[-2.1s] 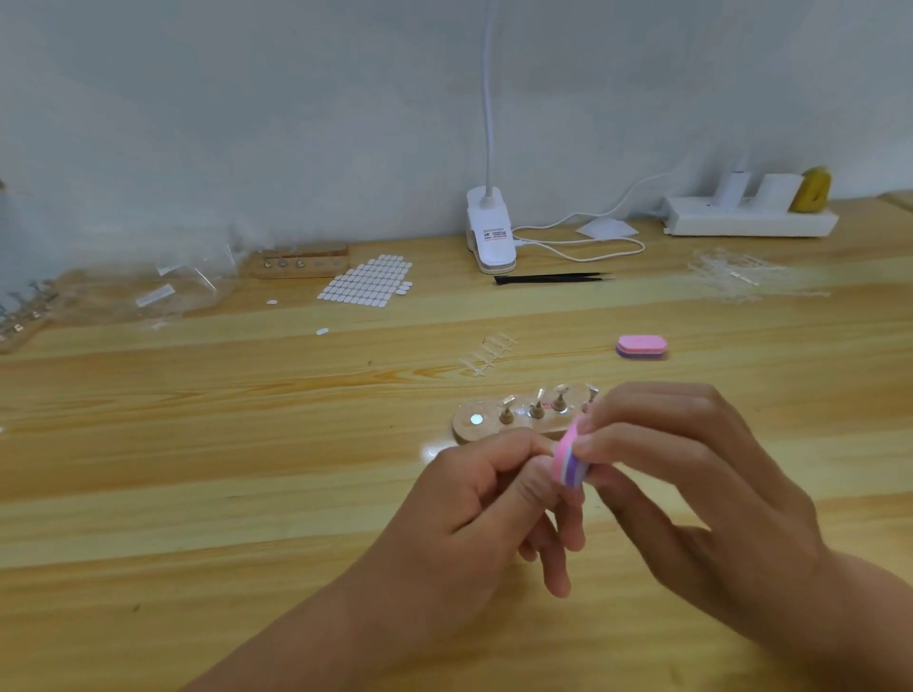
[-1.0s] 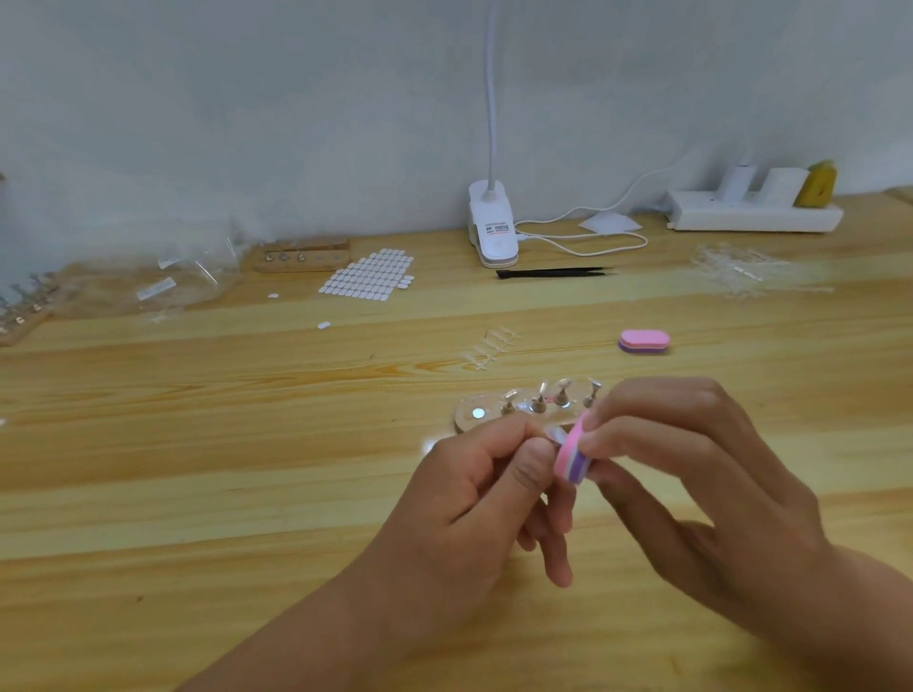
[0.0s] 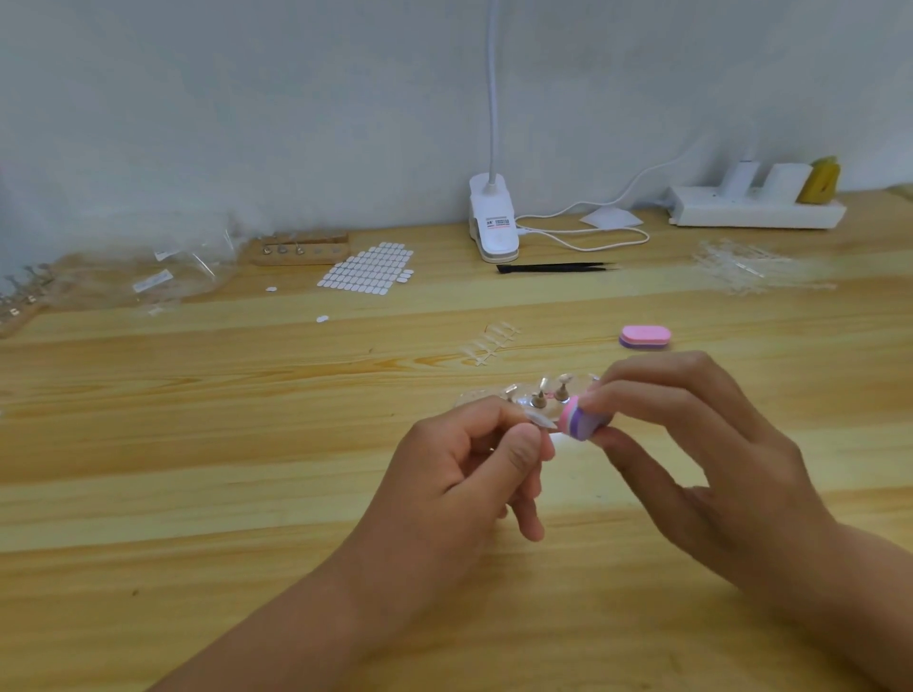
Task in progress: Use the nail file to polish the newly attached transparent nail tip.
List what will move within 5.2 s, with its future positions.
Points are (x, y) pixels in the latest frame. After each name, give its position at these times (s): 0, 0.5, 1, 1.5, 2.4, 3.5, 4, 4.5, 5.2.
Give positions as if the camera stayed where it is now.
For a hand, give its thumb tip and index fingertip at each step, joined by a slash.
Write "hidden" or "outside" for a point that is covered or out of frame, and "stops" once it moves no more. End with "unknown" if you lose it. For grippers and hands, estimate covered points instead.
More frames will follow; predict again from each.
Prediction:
pink and purple nail buffer: (581, 418) (578, 420) (543, 455) (559, 425) (537, 459) (573, 418) (561, 434) (570, 435) (553, 456)
clear nail tip on metal peg: (541, 419) (541, 418) (540, 429) (540, 441) hidden (550, 447) (543, 431) (535, 414) (551, 424)
left hand: (540, 430)/(555, 462) (538, 425)/(552, 461) (555, 440)/(562, 451) (540, 445)/(555, 446) (551, 450)/(560, 438) (547, 457)/(561, 449) (552, 434)/(558, 434) (546, 427)/(561, 436) (544, 431)/(575, 441)
right hand: (604, 414)/(580, 395) (604, 417)/(573, 405) (588, 436)/(549, 408) (595, 421)/(556, 398) (584, 440)/(545, 412) (601, 416)/(569, 391) (595, 427)/(554, 404) (602, 422)/(561, 401) (593, 435)/(557, 409)

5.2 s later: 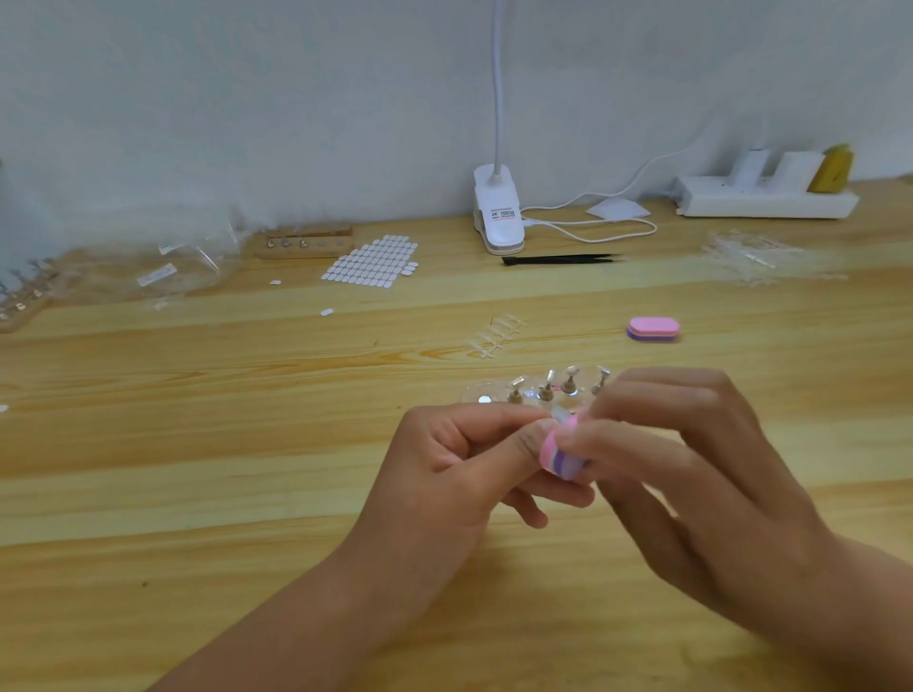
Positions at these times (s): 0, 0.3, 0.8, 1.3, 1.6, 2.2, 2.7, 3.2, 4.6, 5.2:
pink and purple nail buffer: (562, 448) (570, 446) (582, 427) (584, 420) (591, 409) (598, 413) (606, 388) (551, 447) (563, 420) (552, 460)
clear nail tip on metal peg: (561, 415) (561, 414) (557, 417) (545, 413) (547, 414) (556, 422) (527, 398) hidden (546, 444) (554, 418)
left hand: (553, 423)/(584, 432) (549, 414)/(589, 439) (548, 414)/(574, 468) (545, 410)/(555, 472) (550, 408)/(555, 468) (561, 416)/(556, 480) (520, 415)/(537, 454) (549, 435)/(568, 459) (549, 442)/(568, 426) (565, 434)/(573, 432)
right hand: (603, 427)/(566, 400) (601, 429)/(573, 398) (604, 415)/(584, 383) (606, 410)/(581, 386) (614, 404)/(591, 377) (622, 409)/(599, 374) (630, 389)/(598, 361) (598, 429)/(550, 394) (603, 416)/(558, 388) (594, 434)/(553, 408)

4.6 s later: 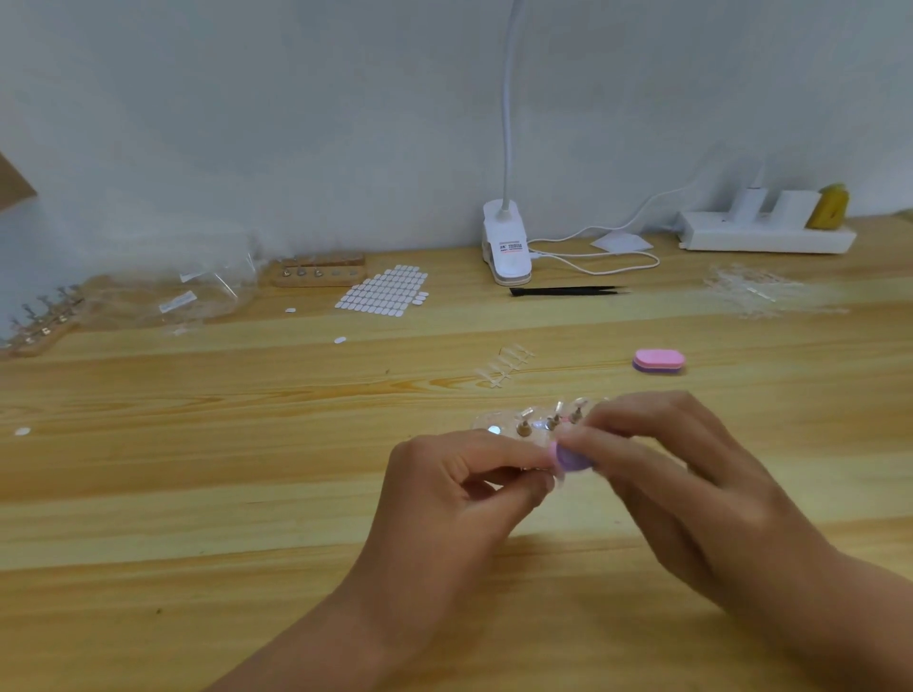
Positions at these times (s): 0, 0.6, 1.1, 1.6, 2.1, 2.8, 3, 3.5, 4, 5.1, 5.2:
pink and purple nail buffer: (572, 452) (562, 493) (603, 437) (583, 472) (613, 437) (585, 439) (577, 454) (619, 410) (625, 401) (576, 453) (572, 459)
clear nail tip on metal peg: (556, 478) (566, 453) (564, 448) (563, 448) (561, 448) (487, 413) (497, 421) (491, 437) stops
clear nail tip on metal peg: (524, 424) (524, 424) (524, 424) (524, 424) (524, 424) (524, 424) (524, 424) (524, 424) (536, 438) (575, 485) (579, 492)
wooden nail stand base: (544, 431) (544, 431) (544, 431) (544, 431) (544, 431) (544, 431) (544, 431) (543, 448) (556, 453) stops
left hand: (559, 475)/(577, 460) (575, 469)/(583, 466) (567, 463)/(581, 467) (581, 460)/(603, 481) (565, 454)/(567, 500) (500, 412)/(503, 412) (506, 424)/(500, 423) (513, 443)/(505, 434) (542, 439)/(541, 425) (591, 498)/(584, 438) (592, 503)/(590, 442)
right hand: (611, 449)/(567, 421) (603, 467)/(563, 443) (629, 433)/(604, 405) (614, 455)/(584, 426) (636, 434)/(612, 400) (608, 436)/(581, 415) (608, 446)/(574, 431) (633, 424)/(608, 398) (632, 417)/(616, 388) (601, 457)/(573, 426) (598, 460)/(568, 433)

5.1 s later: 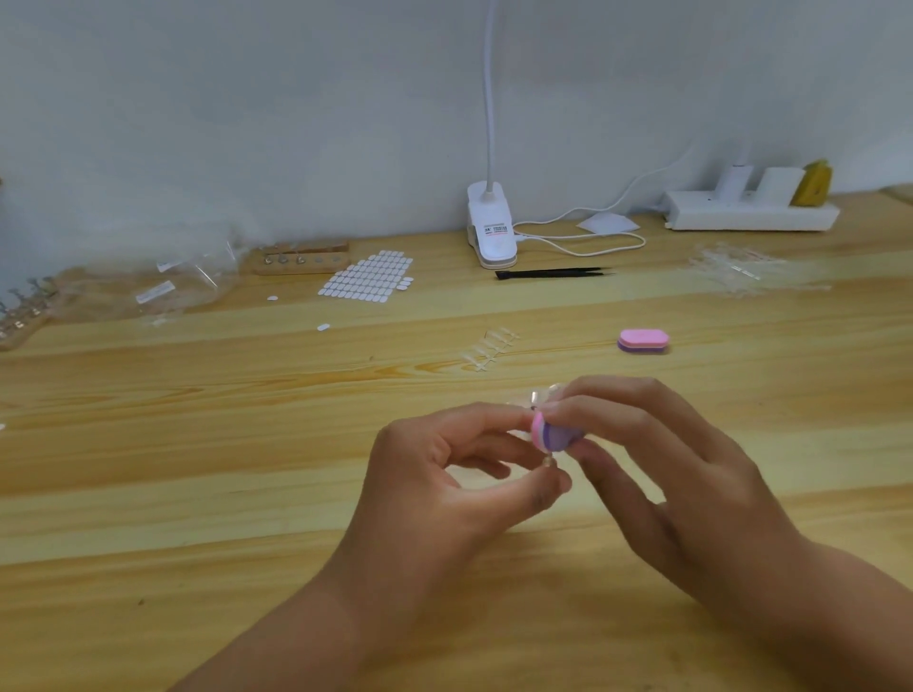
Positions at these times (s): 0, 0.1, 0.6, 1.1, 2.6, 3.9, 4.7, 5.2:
pink and purple nail buffer: (556, 431) (552, 436) (577, 406) (563, 432) (545, 443) (564, 430) (583, 414) (559, 435)
clear nail tip on metal peg: (549, 459) (552, 465) (544, 438) (553, 456) (548, 471) (560, 459) (547, 431) (601, 411)
left hand: (571, 474)/(563, 416) (571, 480)/(569, 419) (571, 475)/(559, 414) (573, 479)/(572, 415) (568, 486)/(572, 436) (580, 495)/(582, 438) (561, 473)/(559, 419) (526, 450)/(567, 439)
right hand: (581, 434)/(553, 404) (579, 438)/(547, 411) (595, 415)/(571, 385) (594, 424)/(556, 400) (573, 438)/(549, 406) (584, 452)/(560, 423) (601, 415)/(580, 380) (586, 429)/(561, 408)

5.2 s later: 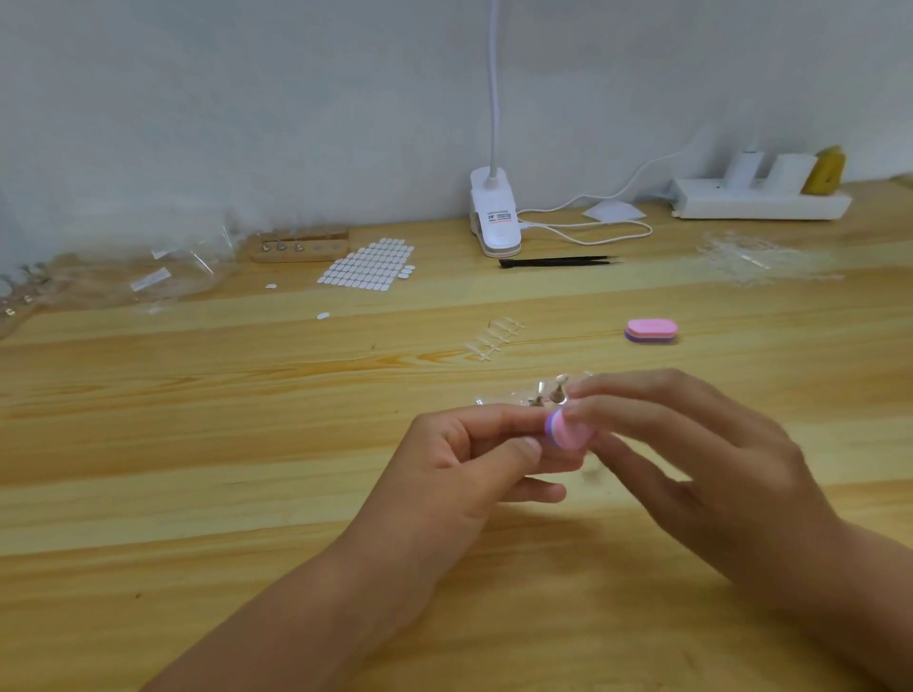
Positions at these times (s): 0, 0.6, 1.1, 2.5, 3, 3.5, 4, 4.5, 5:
pink and purple nail buffer: (569, 427) (765, 321) (687, 419) (596, 427) (597, 415) (616, 390) (596, 414) (590, 437) (577, 452)
clear nail tip on metal peg: (607, 403) (670, 381) (591, 420) hidden (570, 426) (573, 426) (563, 419) (565, 427) hidden
left hand: (534, 442)/(577, 430) (587, 465)/(614, 468) (576, 433)/(602, 438) (582, 443)/(607, 436) (565, 440)/(595, 444) (559, 428)/(584, 468) (551, 417)/(571, 478) (565, 432)/(579, 495) (564, 429)/(575, 494)
right hand: (596, 420)/(571, 398) (737, 319)/(741, 355) (612, 415)/(616, 414) (611, 435)/(610, 403) (621, 406)/(620, 375) (582, 332)/(568, 304) (639, 423)/(619, 393) (616, 447)/(598, 405) (609, 447)/(591, 411)

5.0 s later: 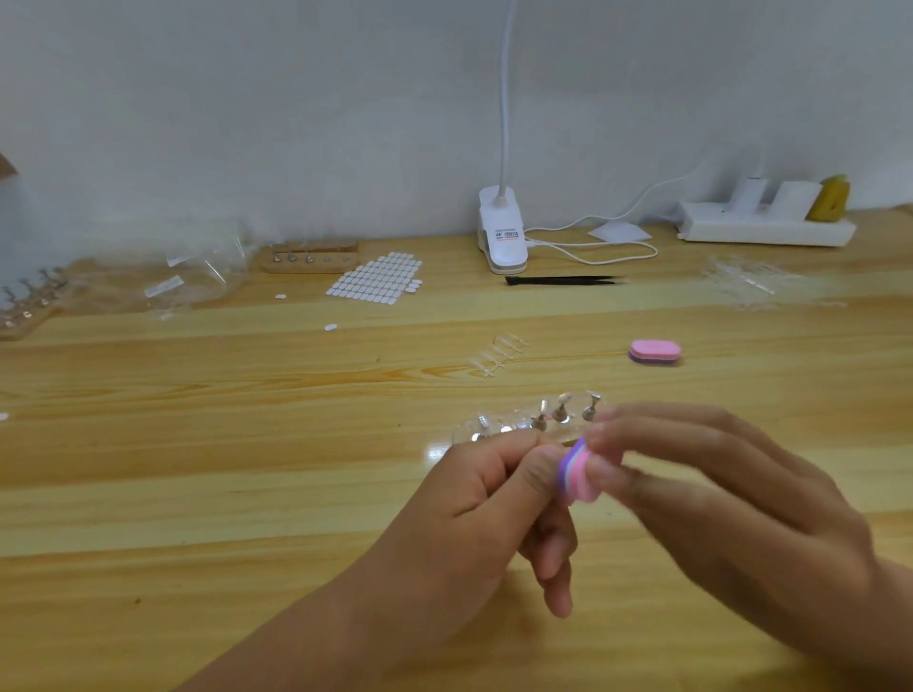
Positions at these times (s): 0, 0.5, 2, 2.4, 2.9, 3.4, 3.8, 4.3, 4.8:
pink and purple nail buffer: (578, 472) (629, 394) (570, 478) (600, 446) (601, 449) (586, 474) (592, 467) (645, 407) (608, 446)
left hand: (565, 450)/(574, 514) (544, 432)/(555, 490) (550, 448)/(556, 471) (561, 452)/(566, 474) (568, 453)/(572, 483) (563, 454)/(570, 485) (562, 452)/(568, 488) (556, 458)/(575, 488) (563, 463)/(572, 466)
right hand: (609, 469)/(592, 432) (654, 413)/(637, 337) (581, 477)/(562, 433) (609, 452)/(593, 409) (605, 456)/(592, 423) (594, 468)/(582, 434) (599, 474)/(590, 433) (639, 413)/(649, 359) (626, 454)/(626, 413)

